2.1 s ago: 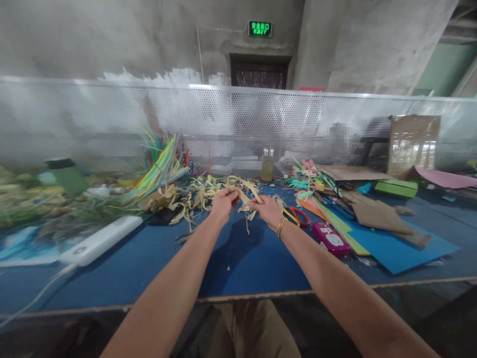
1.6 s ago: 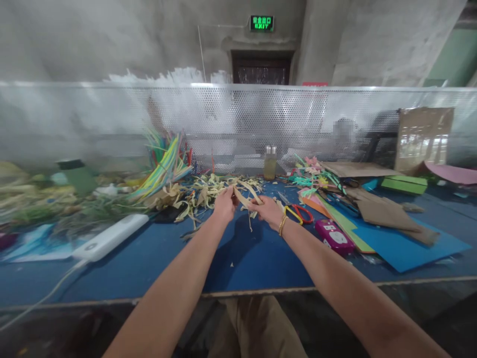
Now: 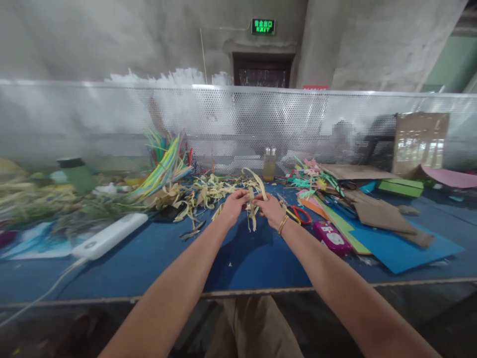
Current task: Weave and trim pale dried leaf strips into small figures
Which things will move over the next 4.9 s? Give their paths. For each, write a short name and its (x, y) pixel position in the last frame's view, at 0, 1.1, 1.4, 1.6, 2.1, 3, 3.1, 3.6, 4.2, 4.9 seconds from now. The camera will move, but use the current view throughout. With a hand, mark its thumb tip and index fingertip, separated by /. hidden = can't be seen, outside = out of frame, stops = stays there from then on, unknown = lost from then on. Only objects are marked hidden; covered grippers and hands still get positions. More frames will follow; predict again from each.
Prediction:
pale dried leaf strip: (258, 188) (256, 189) (262, 182) (259, 186) (281, 180) (240, 200) (237, 201) (236, 198) (263, 185) (251, 193)
left hand: (252, 197)/(248, 198) (247, 189)/(244, 190) (253, 193)/(250, 193) (253, 195)/(250, 194) (240, 190)/(237, 187) (228, 185)/(226, 183) (224, 183)/(220, 183) (214, 179)/(210, 181) (222, 178)/(229, 184) (250, 196)/(249, 195)
right hand: (251, 202)/(255, 200) (249, 202)/(251, 201) (254, 194)/(255, 192) (253, 196)/(254, 197) (271, 187)/(273, 184) (242, 218)/(242, 217) (242, 220)/(241, 220) (245, 210)/(249, 211) (256, 196)/(259, 199) (253, 199)/(258, 202)

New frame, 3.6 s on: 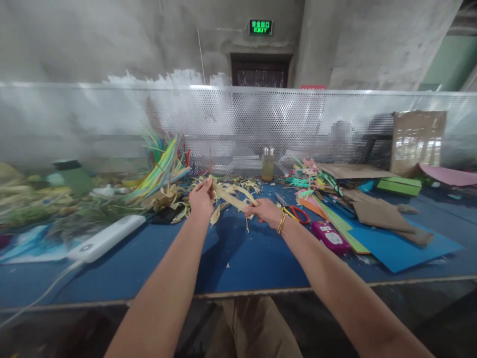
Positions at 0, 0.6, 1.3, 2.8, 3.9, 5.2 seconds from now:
pale dried leaf strip: (234, 199) (261, 185) (249, 193) (295, 182) (252, 193) (283, 189)
left hand: (212, 180)/(207, 182) (220, 179)/(227, 185) (248, 197)/(247, 196) (207, 179)/(205, 178) (252, 198)/(246, 204) (186, 172)/(187, 183)
right hand: (243, 211)/(247, 211) (254, 197)/(257, 199) (251, 199)/(256, 203) (283, 184)/(288, 187) (251, 201)/(254, 201) (278, 187)/(281, 189)

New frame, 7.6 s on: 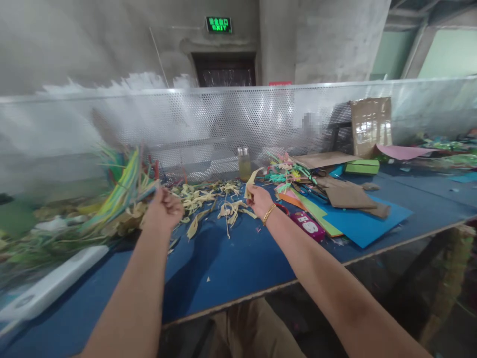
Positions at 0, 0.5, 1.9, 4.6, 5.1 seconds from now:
pale dried leaf strip: (250, 185) (227, 193) (230, 190) hidden (229, 200)
left hand: (167, 185)/(171, 193) (227, 196)/(234, 199) (215, 196)/(213, 191) (201, 216)/(196, 213) (228, 203)/(221, 204)
right hand: (249, 186)/(251, 188) (222, 205)/(227, 207) (233, 198)/(235, 203) unknown

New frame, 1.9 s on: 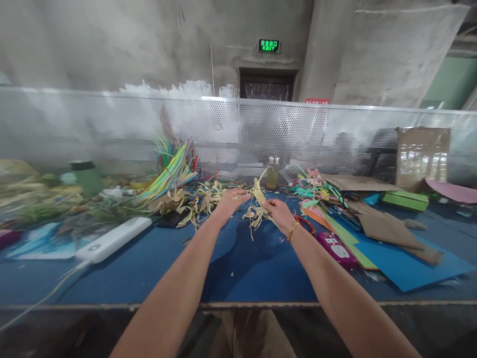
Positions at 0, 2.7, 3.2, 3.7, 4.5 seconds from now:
pale dried leaf strip: (259, 195) hidden (257, 204) (251, 207) (243, 208)
left hand: (247, 197)/(245, 193) (227, 213)/(224, 209) (256, 207)/(250, 206) (243, 200)/(241, 198) (230, 191)/(230, 194)

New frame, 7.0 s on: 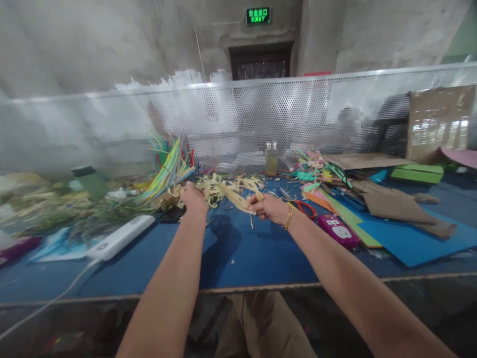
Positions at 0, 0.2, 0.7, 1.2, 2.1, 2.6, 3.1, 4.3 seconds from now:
pale dried leaf strip: (238, 199) (254, 187) (249, 188) (254, 190) (254, 191) (282, 179) (278, 179) (265, 194)
left hand: (191, 181)/(193, 187) (225, 180)/(224, 186) (254, 198)/(249, 195) (253, 197)/(248, 195) (254, 198)/(250, 201) (205, 170)/(206, 169) unknown
right hand: (250, 211)/(251, 205) (255, 196)/(261, 193) (251, 197)/(255, 196) (251, 193)/(257, 195) (249, 197)/(256, 197) (273, 186)/(278, 187) (270, 183)/(276, 186) (291, 172)/(289, 174)

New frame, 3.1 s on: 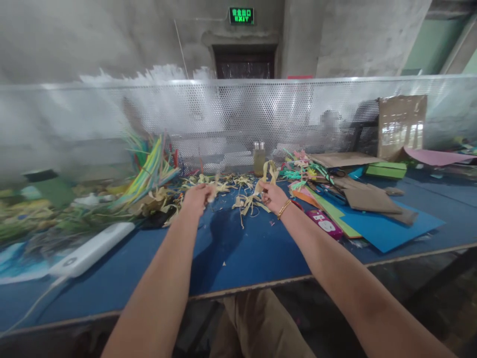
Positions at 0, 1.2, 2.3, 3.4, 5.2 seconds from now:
pale dried leaf strip: (267, 178) (255, 194) (251, 184) (242, 200) (206, 180)
right hand: (259, 182)/(265, 186) (279, 172)/(277, 173) (242, 191)/(247, 196) (242, 202)/(242, 204) unknown

